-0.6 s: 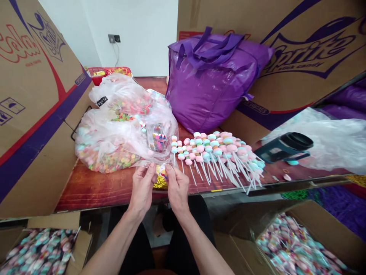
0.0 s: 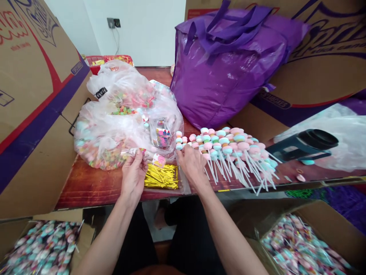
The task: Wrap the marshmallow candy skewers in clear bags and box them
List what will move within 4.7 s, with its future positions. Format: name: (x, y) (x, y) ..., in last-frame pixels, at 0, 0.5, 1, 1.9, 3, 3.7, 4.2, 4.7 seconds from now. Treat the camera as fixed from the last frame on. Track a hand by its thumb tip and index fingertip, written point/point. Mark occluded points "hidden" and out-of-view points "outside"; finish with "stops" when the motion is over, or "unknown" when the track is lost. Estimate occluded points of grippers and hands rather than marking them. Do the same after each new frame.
pastel marshmallow skewer: (179, 141) (179, 136) (177, 163) (168, 171) (163, 166) (153, 154) (138, 166) (129, 170)
clear printed candy bag: (146, 157) (143, 151) (149, 156) (155, 162) (158, 160) (153, 154) (138, 166) (129, 168)
left hand: (143, 150)/(140, 152) (136, 147)/(136, 149) (140, 147)/(141, 151) (150, 153)/(148, 155) (166, 162)/(164, 161) (166, 165)/(165, 166) (154, 184)/(157, 180) (133, 185)/(131, 189)
right hand: (181, 150)/(183, 154) (185, 143)/(183, 143) (193, 181)/(188, 181) (185, 185)/(182, 190) (175, 181)/(177, 194) (167, 186)/(165, 196) (155, 186)/(153, 197) (162, 177)/(160, 179)

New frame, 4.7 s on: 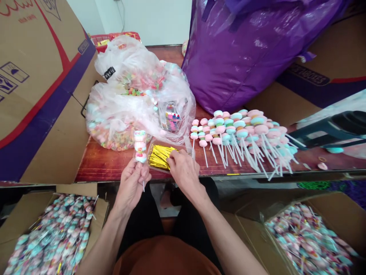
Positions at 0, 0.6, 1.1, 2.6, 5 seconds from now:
pastel marshmallow skewer: (140, 148) (150, 145) (151, 143) (179, 147) hidden
clear printed candy bag: (140, 147) (150, 143) (151, 141) (179, 146) hidden
gold twist tie: hidden hidden (171, 154) (173, 164) hidden
left hand: (145, 162)/(142, 166) (153, 155)/(151, 158) (152, 154)/(147, 155) (174, 160)/(174, 163) (165, 112)/(161, 106)
right hand: (171, 159)/(169, 161) (174, 156)/(172, 155) (177, 154)/(173, 154) (177, 163)/(179, 169) unknown

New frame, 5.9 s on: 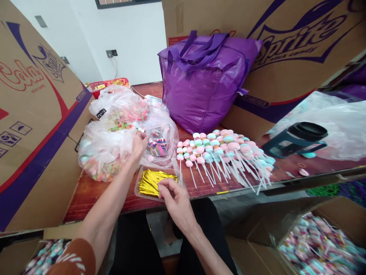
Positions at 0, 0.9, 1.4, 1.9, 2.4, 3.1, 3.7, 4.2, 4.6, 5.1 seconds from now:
pastel marshmallow skewer: (180, 151) (180, 151) (180, 151) (180, 151) (175, 173) (165, 178) (158, 175) (154, 168) (148, 174) (113, 197)
clear printed candy bag: (152, 140) (158, 173) (155, 173) (147, 168) (146, 165) (149, 171) (153, 169) (154, 168) (147, 174) (113, 196)
left hand: (150, 137)/(148, 138) (161, 171)/(158, 169) (151, 170)/(147, 170) (136, 161)/(135, 165) (133, 159)/(134, 162) (146, 164)/(146, 166) (158, 172)/(158, 169) (166, 181)/(165, 175) (160, 182)/(162, 180) (129, 209)/(136, 200)
right hand: (159, 186)/(157, 192) (169, 173)/(169, 181) (171, 171)/(172, 184) (182, 160)/(181, 161) (194, 190)/(189, 189) (184, 192)/(179, 194) (173, 192)/(173, 201) (165, 183)/(172, 183) (168, 191)/(170, 190) (140, 206)/(137, 219)

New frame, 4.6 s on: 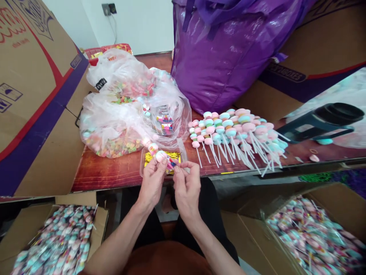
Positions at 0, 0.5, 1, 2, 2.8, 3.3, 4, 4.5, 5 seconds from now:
pastel marshmallow skewer: (155, 150) (120, 171) (135, 161) (160, 150) (160, 150) (164, 150) (151, 163) (186, 154) hidden
clear printed candy bag: (155, 150) (120, 170) (137, 159) (161, 148) (161, 149) (165, 148) (151, 162) (186, 153) hidden
gold twist tie: hidden hidden hidden (155, 164) (158, 171) (162, 169) (170, 163) (190, 181) hidden
left hand: (169, 158)/(170, 157) (137, 183)/(143, 174) (141, 174)/(140, 177) (158, 165)/(153, 165) (159, 167)/(157, 171) (162, 165)/(161, 165) (149, 153)/(166, 164) (197, 175)/(191, 177) (163, 122)/(163, 122)
right hand: (177, 168)/(178, 167) (147, 180)/(144, 192) (166, 152)/(164, 153) (161, 167)/(160, 170) (161, 169)/(163, 174) (163, 166)/(164, 173) (171, 165)/(167, 169) (193, 183)/(187, 181) (298, 206)/(297, 207)

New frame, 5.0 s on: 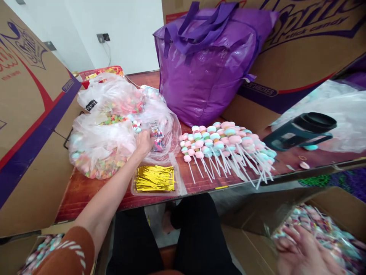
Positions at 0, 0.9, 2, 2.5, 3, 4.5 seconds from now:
pastel marshmallow skewer: (185, 151) (185, 151) (181, 163) (170, 178) (166, 177) (145, 165)
clear printed candy bag: (156, 137) (155, 172) (143, 159) (144, 166) (148, 170) (143, 167)
left hand: (153, 138)/(154, 138) (153, 171)/(149, 173) (133, 153)/(134, 159) (133, 159)/(135, 163) (138, 163)/(140, 162) (153, 175)/(156, 177)
right hand: (293, 225)/(293, 225) (163, 173)/(162, 184) (196, 182)/(193, 182) (191, 197)/(187, 198) (183, 197)/(180, 199) (157, 196)/(159, 205)

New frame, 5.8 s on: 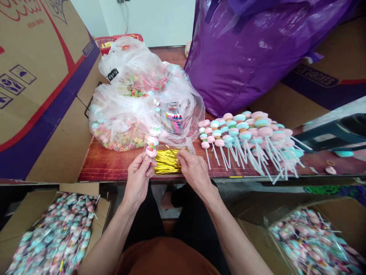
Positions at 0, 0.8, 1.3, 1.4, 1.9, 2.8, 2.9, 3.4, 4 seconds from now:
pastel marshmallow skewer: (152, 146) (167, 139) (182, 144) (182, 145) (182, 148) (179, 141) (177, 189) (213, 159) hidden
clear printed candy bag: (152, 144) (167, 137) (183, 142) (183, 143) (183, 147) (179, 139) (177, 190) (212, 157) hidden
gold twist tie: (174, 154) (171, 158) (176, 160) (175, 161) (172, 165) (175, 160) (184, 155) (218, 183) hidden
left hand: (153, 156)/(153, 159) (164, 154)/(159, 152) (177, 158)/(173, 162) (177, 156)/(173, 164) (177, 160)/(173, 162) (175, 150)/(179, 157) (158, 148)/(174, 166) (212, 168)/(211, 173) (169, 109)/(167, 109)
right hand: (181, 157)/(175, 160) (178, 160)/(175, 162) (177, 162)/(177, 165) (177, 162)/(178, 165) (179, 163)/(177, 167) (182, 161)/(174, 164) (185, 157)/(181, 162) (222, 189)/(218, 187) (275, 189)/(281, 186)

